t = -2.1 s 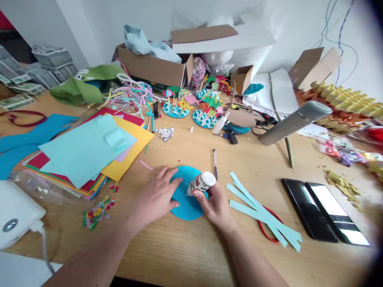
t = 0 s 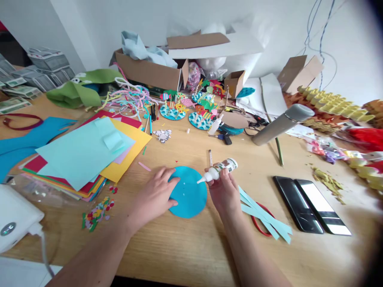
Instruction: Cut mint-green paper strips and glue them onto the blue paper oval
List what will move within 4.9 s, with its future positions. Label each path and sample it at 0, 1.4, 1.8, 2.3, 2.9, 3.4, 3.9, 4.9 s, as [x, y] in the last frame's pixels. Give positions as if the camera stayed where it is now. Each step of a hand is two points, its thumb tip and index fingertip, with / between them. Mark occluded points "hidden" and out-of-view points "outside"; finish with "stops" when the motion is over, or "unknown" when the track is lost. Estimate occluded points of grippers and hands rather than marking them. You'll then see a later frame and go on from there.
small white glue bottle with printed label: [220, 170] [222, 192] [218, 189] [217, 189] [215, 189] [215, 189] stops
left hand: [175, 201]/[180, 182] [185, 209]/[188, 175] [184, 210]/[186, 175] unknown
right hand: [224, 167]/[217, 168] [221, 188]/[219, 191] [215, 183]/[216, 188] [210, 185]/[213, 189] [206, 186]/[210, 188] [203, 188]/[208, 188] stops

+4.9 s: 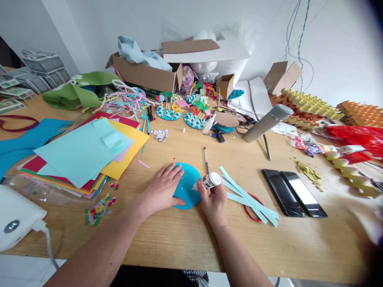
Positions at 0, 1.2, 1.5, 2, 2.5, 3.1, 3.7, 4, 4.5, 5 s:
small white glue bottle with printed label: [208, 182] [213, 179] [223, 180] [222, 183] [221, 183] [221, 183] [220, 183] [222, 183] [223, 182] [211, 171]
right hand: [198, 182]/[203, 184] [207, 177]/[209, 180] [218, 177]/[219, 180] [212, 181]/[217, 184] [211, 182]/[216, 184] [211, 182]/[215, 183] [211, 182]/[215, 182] [211, 182]/[216, 182] [217, 179]/[220, 181] [204, 169]/[207, 172]

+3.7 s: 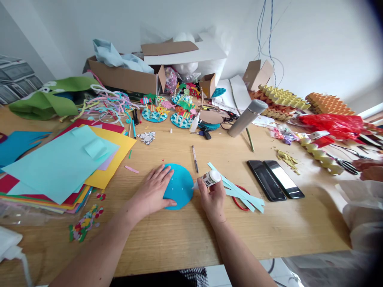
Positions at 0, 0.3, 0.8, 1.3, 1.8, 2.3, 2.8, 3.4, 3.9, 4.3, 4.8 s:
small white glue bottle with printed label: [208, 179] [210, 179] [210, 178] [198, 168] [195, 169] [195, 170] [194, 170] [193, 170] [195, 169] [195, 169] [207, 169]
right hand: [199, 179]/[204, 179] [199, 179]/[204, 179] [204, 176]/[207, 177] [191, 168]/[194, 170] [186, 170]/[191, 171] [186, 171]/[190, 172] [185, 171]/[190, 173] [184, 171]/[189, 172] [186, 171]/[191, 172] [186, 171]/[191, 171] [198, 168]/[202, 170]

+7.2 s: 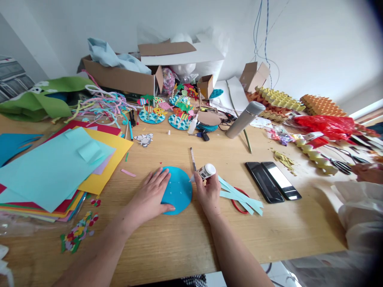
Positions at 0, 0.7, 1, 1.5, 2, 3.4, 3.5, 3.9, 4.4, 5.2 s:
small white glue bottle with printed label: [205, 173] [208, 174] [211, 172] [217, 200] [211, 173] [192, 179] [190, 181] [188, 182] [187, 181] [185, 183]
left hand: [174, 207]/[170, 176] [175, 207]/[172, 174] [175, 207]/[171, 173] [175, 188]/[168, 168] [169, 200]/[163, 175] [163, 204]/[160, 204] [164, 205]/[162, 207] [164, 207]/[163, 210] [164, 211]/[167, 206] [164, 210]/[166, 206]
right hand: [195, 172]/[200, 174] [202, 171]/[205, 172] [210, 168]/[209, 170] [225, 191]/[220, 191] [214, 166]/[211, 168] [183, 182]/[186, 180] [181, 185]/[184, 183] [179, 187]/[182, 183] [179, 187]/[181, 182] [176, 190]/[178, 185]

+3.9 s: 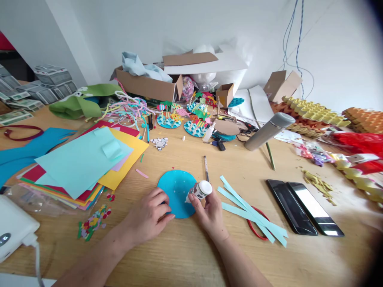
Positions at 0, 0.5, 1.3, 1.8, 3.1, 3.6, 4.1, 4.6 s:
small white glue bottle with printed label: [200, 191] [199, 191] [196, 192] [197, 192] [197, 192] [203, 191] [198, 200] [196, 201]
right hand: [190, 196]/[193, 191] [190, 195]/[192, 190] [186, 198]/[189, 193] [186, 198]/[189, 192] [188, 197]/[191, 195] [194, 195]/[196, 190] [190, 210]/[191, 205] [187, 211]/[188, 207]

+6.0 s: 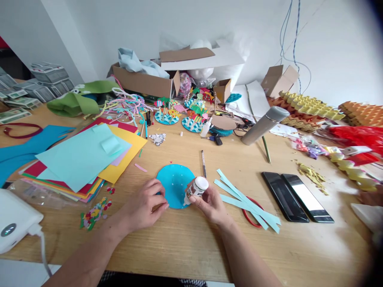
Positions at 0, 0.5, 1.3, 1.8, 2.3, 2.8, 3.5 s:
small white glue bottle with printed label: [196, 189] [192, 191] [189, 174] [183, 180] stops
left hand: [167, 203]/[167, 209] [166, 203]/[166, 209] [159, 195]/[164, 199] [158, 199]/[167, 202] stops
right hand: [190, 197]/[189, 194] [186, 200]/[187, 196] [184, 178]/[185, 176] [175, 185]/[178, 183] stops

